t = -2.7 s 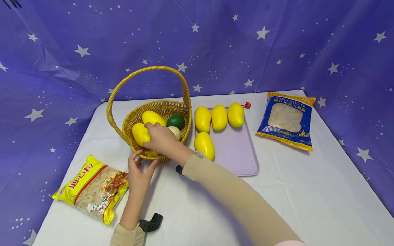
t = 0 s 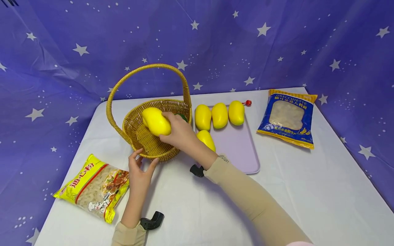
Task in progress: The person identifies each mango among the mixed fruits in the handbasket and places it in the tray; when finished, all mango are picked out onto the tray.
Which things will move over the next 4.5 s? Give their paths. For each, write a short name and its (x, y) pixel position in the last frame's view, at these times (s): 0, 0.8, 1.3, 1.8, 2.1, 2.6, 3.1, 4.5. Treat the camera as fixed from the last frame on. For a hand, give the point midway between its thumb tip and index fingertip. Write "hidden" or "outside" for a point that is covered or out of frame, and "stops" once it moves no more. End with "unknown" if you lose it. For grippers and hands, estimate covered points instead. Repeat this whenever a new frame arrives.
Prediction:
yellow mango: (157, 122) (205, 126) (227, 141) stops
right hand: (160, 124) (210, 130) (230, 145) (231, 148) (230, 148) (229, 147) (235, 142) (160, 119)

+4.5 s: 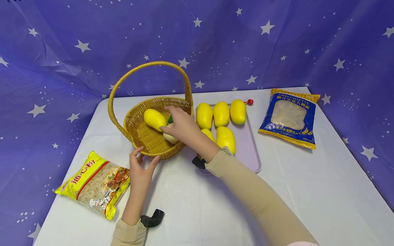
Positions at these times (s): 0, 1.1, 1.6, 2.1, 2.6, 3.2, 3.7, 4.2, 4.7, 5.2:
yellow mango: (156, 120) (154, 118) (154, 119) (154, 119) (154, 119) (153, 114) (159, 107) (185, 110) (225, 121) (250, 137)
right hand: (161, 118) (152, 120) (156, 122) (156, 122) (157, 121) (156, 116) (164, 111) (193, 117) (231, 129) (256, 145)

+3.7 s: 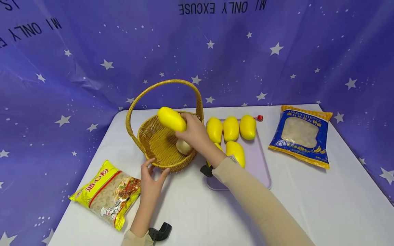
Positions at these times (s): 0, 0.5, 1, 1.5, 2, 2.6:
yellow mango: (172, 120) (196, 123) (235, 135) (259, 151) (257, 156) (253, 154)
right hand: (177, 123) (204, 130) (241, 142) (265, 160) (264, 162) (258, 160)

